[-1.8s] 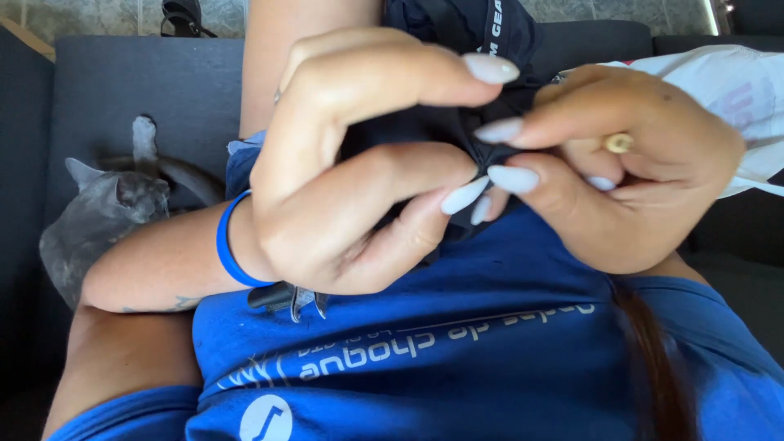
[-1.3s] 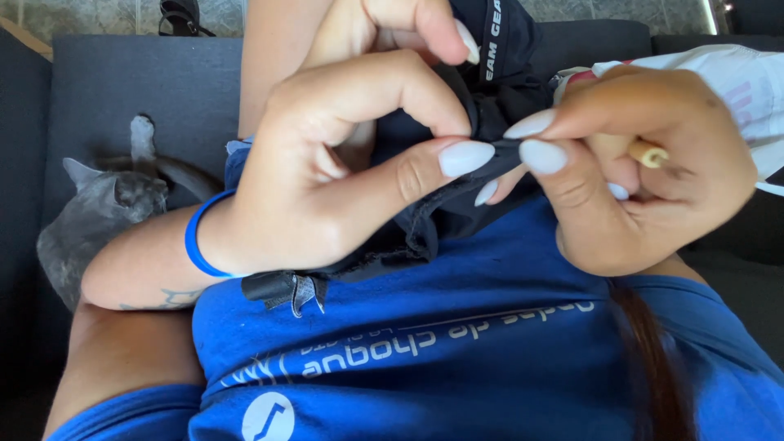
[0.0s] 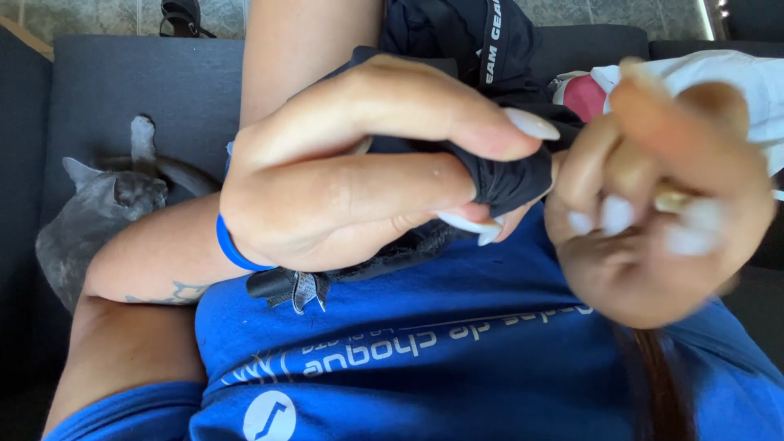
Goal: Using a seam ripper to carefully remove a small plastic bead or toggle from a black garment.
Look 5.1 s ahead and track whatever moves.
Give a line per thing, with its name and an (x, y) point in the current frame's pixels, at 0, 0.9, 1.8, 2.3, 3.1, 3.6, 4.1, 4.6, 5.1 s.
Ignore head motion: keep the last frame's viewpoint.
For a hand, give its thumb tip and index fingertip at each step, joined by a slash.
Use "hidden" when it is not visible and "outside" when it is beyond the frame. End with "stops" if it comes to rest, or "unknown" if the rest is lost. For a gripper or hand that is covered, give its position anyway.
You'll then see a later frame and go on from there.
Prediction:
black garment: (496, 169) (461, 89) (455, 86) (453, 83) (448, 84) (445, 85) (447, 88) (450, 83) (448, 81)
seam ripper with cream handle: (670, 200) (558, 227) (544, 224) (562, 249) (561, 227) (558, 222) (545, 221) (560, 226) (563, 221)
left hand: (476, 199)/(481, 190) (451, 224)/(487, 193) (475, 222)/(513, 155) (457, 220)/(500, 162) (461, 230)/(483, 192) (453, 220)/(495, 171) (468, 231)/(510, 182) (460, 201)/(502, 152) (466, 202)/(508, 139)
right hand: (585, 249)/(628, 221) (572, 216)/(507, 255) (560, 214)/(499, 245) (573, 237)/(493, 269) (587, 222)/(505, 254) (581, 225)/(531, 254) (564, 213)/(504, 249) (575, 219)/(497, 246) (560, 262)/(530, 229)

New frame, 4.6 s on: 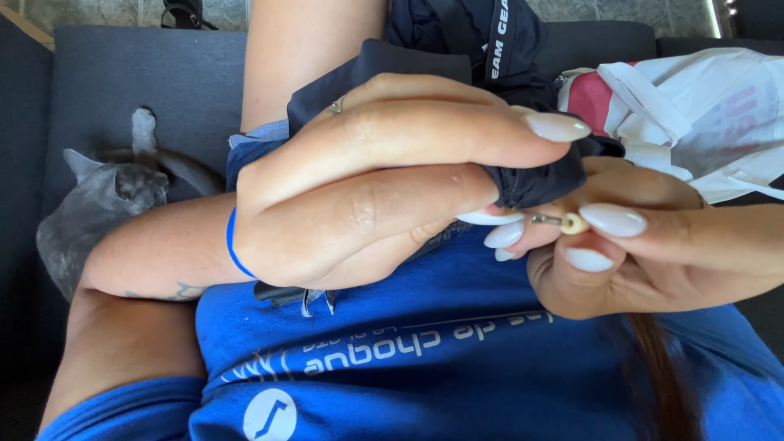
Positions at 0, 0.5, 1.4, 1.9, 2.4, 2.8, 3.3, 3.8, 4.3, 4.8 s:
black garment: (466, 70) (464, 68) (464, 74) (473, 133) (476, 133) (477, 141) (490, 154) (491, 117) (502, 130) (503, 109)
seam ripper with cream handle: (570, 223) (573, 218) (542, 211) (594, 100) (627, 159) (621, 168) (627, 196) (604, 220) (623, 221) (630, 216)
left hand: (473, 194)/(519, 144) (480, 196)/(526, 130) (479, 207)/(529, 139) (447, 150)/(442, 161) (422, 133)/(417, 156) (428, 131)/(404, 147) (448, 127)/(447, 133) (494, 199)/(486, 207) (482, 165)/(467, 166) (513, 176)/(491, 192)
right hand: (586, 215)/(504, 242) (568, 260)/(539, 226) (565, 200)/(526, 238) (553, 132)/(512, 70) (525, 165)/(536, 148) (517, 150)/(527, 134) (528, 160)/(529, 140) (518, 179)/(527, 162) (545, 169)/(548, 152) (544, 172)/(550, 142)

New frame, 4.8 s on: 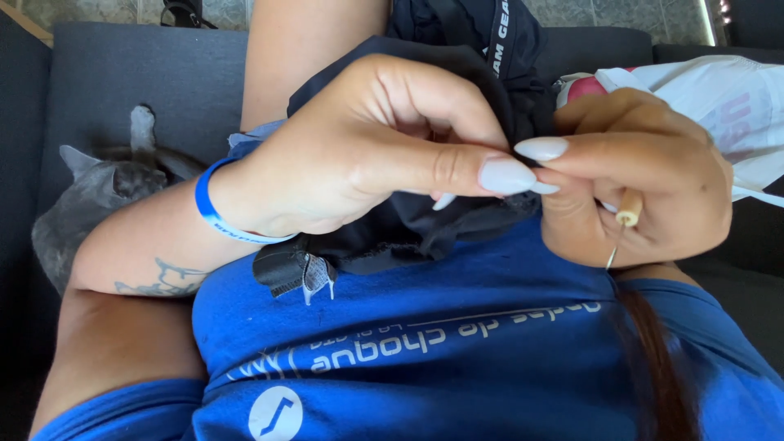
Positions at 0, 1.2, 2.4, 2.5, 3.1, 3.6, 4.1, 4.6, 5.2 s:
black garment: (505, 110) (518, 102) (476, 140) (476, 138) (520, 146) (526, 162) (491, 168) (493, 169) (490, 161)
seam ripper with cream handle: (627, 217) (638, 144) (642, 234) (644, 232) (656, 147) (754, 187) (604, 250) (583, 238) (550, 229)
left hand: (515, 175)/(493, 191) (523, 174)/(484, 187) (521, 183)/(533, 181) (521, 184)/(527, 180) (488, 185)/(504, 187) (468, 186)/(506, 189) (504, 200)/(547, 149) (505, 213)/(535, 180) (499, 202)/(534, 174)
right hand: (544, 173)/(549, 144) (544, 140)/(555, 130) (552, 197)/(567, 173) (552, 201)/(570, 175) (575, 123)/(574, 117) outside/(633, 205) (613, 272)/(621, 227) (589, 230)/(517, 236) (539, 237)/(583, 185)

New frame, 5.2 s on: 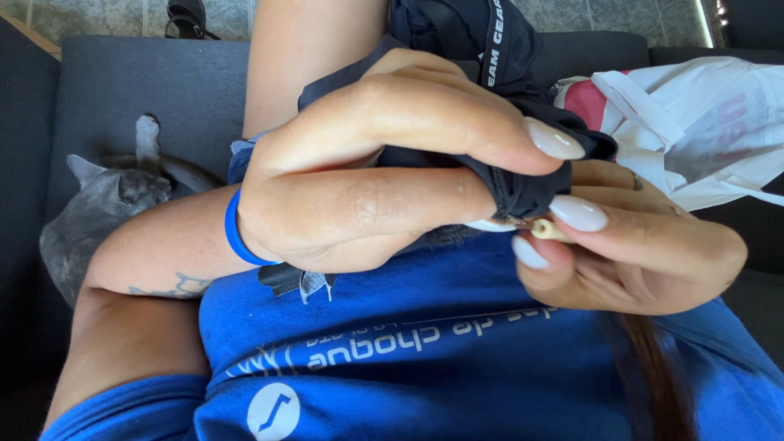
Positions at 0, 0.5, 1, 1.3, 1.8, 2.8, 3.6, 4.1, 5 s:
black garment: (472, 163) (471, 163) (476, 171) (476, 172) (489, 204) stops
seam ripper with cream handle: (541, 229) (546, 232) (533, 238) (531, 238) (524, 245) (535, 256) (524, 246) (541, 247) (532, 245)
left hand: (481, 201)/(513, 175) (470, 204)/(492, 198) (461, 204)/(482, 199) (465, 215)/(487, 203) (478, 221)/(530, 166) (467, 209)/(526, 161) (465, 207)/(521, 158) (467, 207)/(520, 148) (456, 221)/(486, 205)
right hand: (531, 238)/(570, 186) (534, 249)/(566, 205) (521, 261)/(512, 218) (528, 255)/(526, 220) (518, 265)/(554, 225) (519, 269)/(565, 243) (512, 260)/(547, 221) (521, 255)/(567, 231) (520, 269)/(533, 232)

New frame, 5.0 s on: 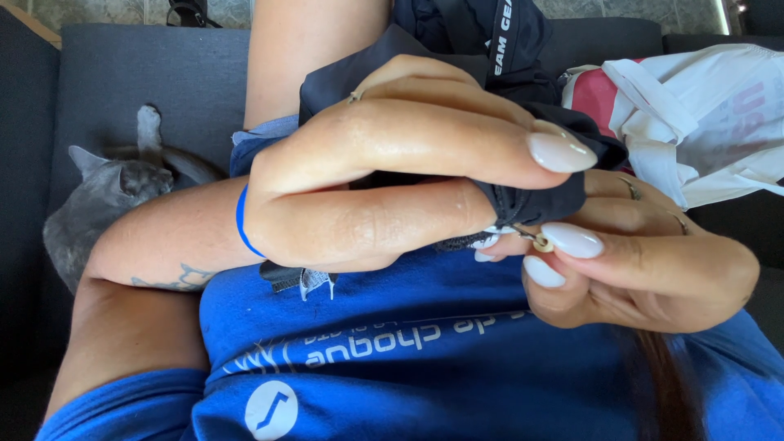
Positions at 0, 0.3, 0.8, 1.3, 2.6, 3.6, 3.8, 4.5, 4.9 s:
black garment: (496, 196) (501, 196) (502, 178) (508, 178) (510, 189) (498, 207) (497, 209) stops
seam ripper with cream handle: (541, 243) (550, 238) (564, 241) (557, 237) (545, 243) (547, 259) (541, 262) (535, 259) (528, 250)
left hand: (463, 219)/(496, 203) (479, 204)/(549, 156) (443, 202)/(486, 193) (454, 202)/(503, 198) (494, 204)/(546, 166) (487, 207)/(541, 162) (494, 213)/(535, 155) (467, 226)/(529, 168) (480, 215)/(534, 160)
right hand: (528, 267)/(543, 229) (538, 265)/(560, 216) (553, 266)/(587, 214) (552, 256)/(587, 211) (541, 271)/(504, 255) (524, 257)/(583, 255) (525, 260)/(575, 249) (518, 262)/(566, 247) (507, 259)/(546, 231)

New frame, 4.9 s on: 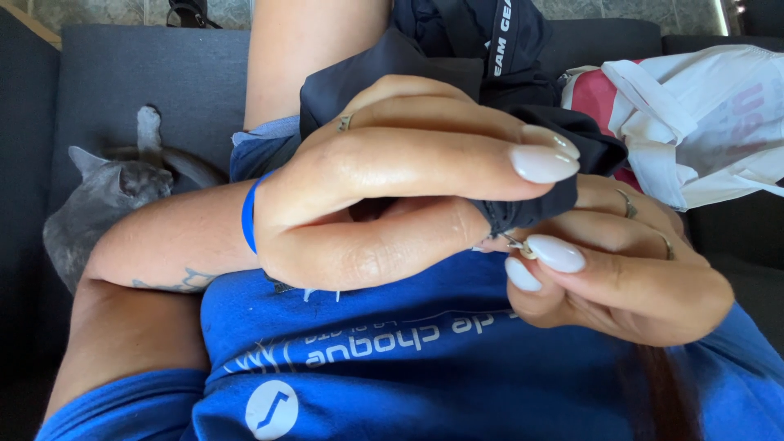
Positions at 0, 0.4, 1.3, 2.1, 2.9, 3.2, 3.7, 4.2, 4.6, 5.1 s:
black garment: (502, 211) (536, 135) (589, 86) (601, 82) (605, 82) (605, 82) (602, 79) (595, 83) stops
seam ripper with cream handle: (527, 250) (518, 230) (530, 211) (529, 221) (529, 207) (533, 209) (531, 210) (534, 226) stops
left hand: (479, 215)/(533, 161) (473, 163)/(495, 103) (484, 161)/(519, 104) (501, 173)/(525, 129) (490, 159)/(526, 104) (495, 159)/(536, 104) (511, 190)/(552, 125) (491, 168)/(523, 107) (493, 168)/(521, 105) (484, 173)/(517, 113)
right hand: (506, 259)/(544, 231) (512, 254)/(539, 214) (529, 238)/(548, 199) (527, 250)/(560, 212) (525, 233)/(548, 189) (531, 238)/(555, 193) (533, 239)/(558, 202) (527, 244)/(562, 218) stops

